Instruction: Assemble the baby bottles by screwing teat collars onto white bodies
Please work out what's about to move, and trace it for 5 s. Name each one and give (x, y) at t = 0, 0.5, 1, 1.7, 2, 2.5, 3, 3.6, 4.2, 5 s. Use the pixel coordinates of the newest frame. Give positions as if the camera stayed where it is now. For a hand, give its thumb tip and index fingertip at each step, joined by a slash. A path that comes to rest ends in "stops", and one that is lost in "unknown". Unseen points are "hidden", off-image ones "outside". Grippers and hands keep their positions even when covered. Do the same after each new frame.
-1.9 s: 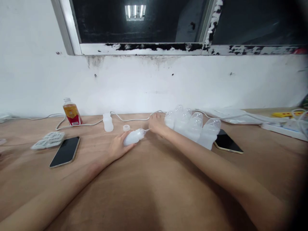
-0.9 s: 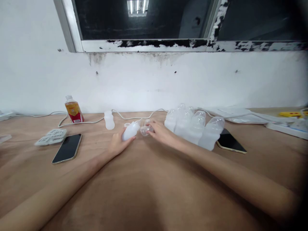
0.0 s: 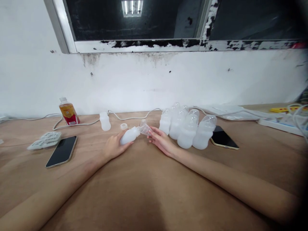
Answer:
white baby bottle with teat: (129, 135) (132, 142) (137, 143) (169, 132) stops
clear dome bottle cap: (145, 130) (146, 136) (148, 134) (159, 126) (164, 123) (171, 117) stops
white screw collar ring: (124, 126) (124, 126) (124, 126) (124, 126) (124, 126) (124, 126) (124, 126) (124, 126) (128, 142) (128, 135)
clear silicone teat: (138, 128) (138, 128) (138, 128) (138, 128) (138, 128) (138, 128) (138, 128) (138, 130) (137, 146) (137, 144)
left hand: (132, 142)/(129, 129) (134, 148)/(133, 134) (141, 153)/(141, 140) (141, 153)/(142, 134) (138, 158)/(139, 140) unknown
right hand: (150, 131)/(147, 128) (144, 141)/(143, 132) (146, 140)/(143, 131) (170, 123)/(172, 116) (151, 134)/(149, 121) (140, 157)/(135, 145) (140, 157)/(135, 145) (137, 131)/(140, 127) (138, 147)/(139, 144) (140, 146)/(138, 141)

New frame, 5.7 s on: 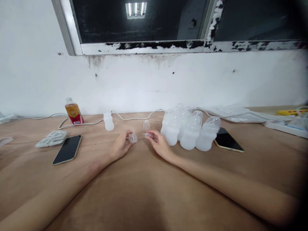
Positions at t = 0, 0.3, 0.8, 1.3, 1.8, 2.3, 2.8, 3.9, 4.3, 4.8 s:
white screw collar ring: (132, 138) (134, 139) (137, 141) (140, 142) (140, 144) (139, 146) stops
clear silicone teat: (147, 135) (146, 136) (139, 139) (140, 141) (140, 143) (139, 144) (140, 146) stops
left hand: (133, 142)/(133, 134) (135, 144)/(134, 137) (138, 146)/(137, 138) (138, 142)/(138, 140) (136, 144)/(137, 143) (138, 143)/(138, 142) (138, 147)/(139, 145) (138, 149)/(137, 146) stops
right hand: (148, 137)/(146, 133) (147, 138)/(146, 130) (144, 144)/(137, 138) (142, 141)/(139, 137) (142, 143)/(142, 143) (141, 142)/(142, 144) (142, 147)/(139, 144) (141, 150)/(138, 143) stops

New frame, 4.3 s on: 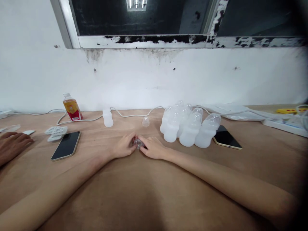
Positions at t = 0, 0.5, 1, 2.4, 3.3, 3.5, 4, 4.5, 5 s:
right hand: (141, 147)/(138, 141) (140, 147)/(138, 140) (141, 147)/(138, 140) (141, 140)/(140, 140) stops

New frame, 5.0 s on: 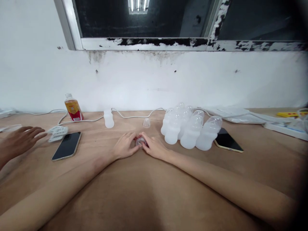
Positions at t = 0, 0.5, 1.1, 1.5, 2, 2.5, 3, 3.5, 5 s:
white screw collar ring: (140, 142) (140, 138) (146, 135) (143, 139) (143, 137) (144, 142) (123, 118) (126, 120) (142, 130)
clear silicone teat: (141, 142) (141, 137) (149, 135) (148, 136) (146, 138) (147, 144) (124, 114) (128, 115) (146, 129)
white baby bottle body: (109, 119) (120, 122) (137, 138) (134, 139) (135, 138) (136, 141) (122, 128) (124, 128) (135, 132)
clear dome bottle cap: (147, 123) (147, 123) (147, 123) (147, 123) (147, 123) (147, 123) (148, 120) (144, 142) (151, 130)
left hand: (138, 143)/(138, 138) (126, 124)/(122, 118) (133, 144)/(135, 136) (136, 149)/(138, 140) (134, 144)/(136, 136) (136, 145)/(135, 139) (128, 126)/(125, 125) (130, 130)/(126, 125) (141, 136)/(133, 132)
right hand: (143, 143)/(137, 138) (141, 140)/(138, 133) (142, 141)/(143, 132) (141, 142)/(139, 138) (140, 144)/(140, 134) (137, 133)/(142, 146) (138, 125)/(140, 117) (147, 146)/(139, 144) (149, 131)/(150, 125)

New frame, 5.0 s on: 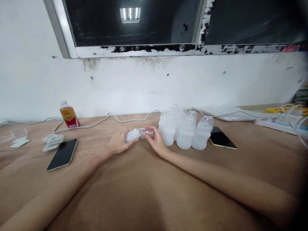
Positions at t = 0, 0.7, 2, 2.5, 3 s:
white screw collar ring: (138, 133) (140, 137) hidden hidden (152, 122)
white baby bottle body: (132, 136) (134, 140) (141, 155) (145, 141) (153, 132)
clear dome bottle cap: (148, 133) (146, 136) (140, 138) (147, 126) (152, 118)
right hand: (145, 134)/(146, 128) (142, 139)/(143, 132) (137, 139)/(134, 137) (140, 126)/(138, 118) (143, 176)/(138, 173)

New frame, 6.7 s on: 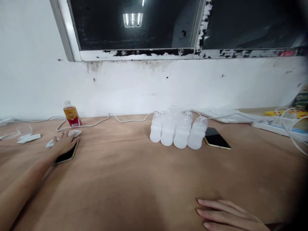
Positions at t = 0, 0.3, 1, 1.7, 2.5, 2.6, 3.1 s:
left hand: (80, 136)/(77, 133) (102, 146)/(104, 138) (129, 162)/(132, 148) unknown

